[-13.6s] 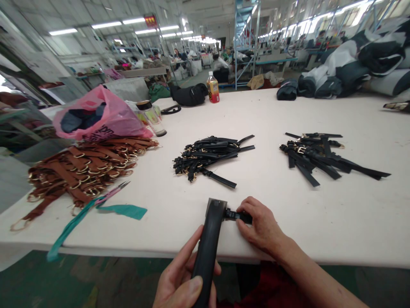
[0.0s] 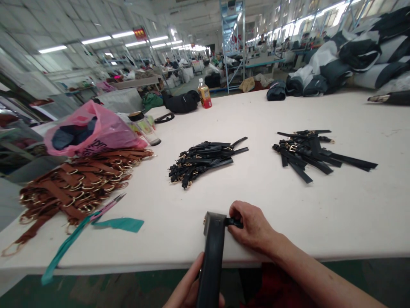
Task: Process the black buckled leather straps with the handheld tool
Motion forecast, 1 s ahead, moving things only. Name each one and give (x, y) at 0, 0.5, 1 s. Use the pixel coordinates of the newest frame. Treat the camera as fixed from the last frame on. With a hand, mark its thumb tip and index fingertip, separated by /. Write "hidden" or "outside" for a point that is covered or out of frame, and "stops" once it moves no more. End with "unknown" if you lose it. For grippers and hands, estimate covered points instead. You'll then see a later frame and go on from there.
black buckled leather strap: (234, 222) (228, 222) (224, 222)
right hand: (235, 226)/(234, 220) (235, 228)/(228, 221) (225, 226)/(219, 222)

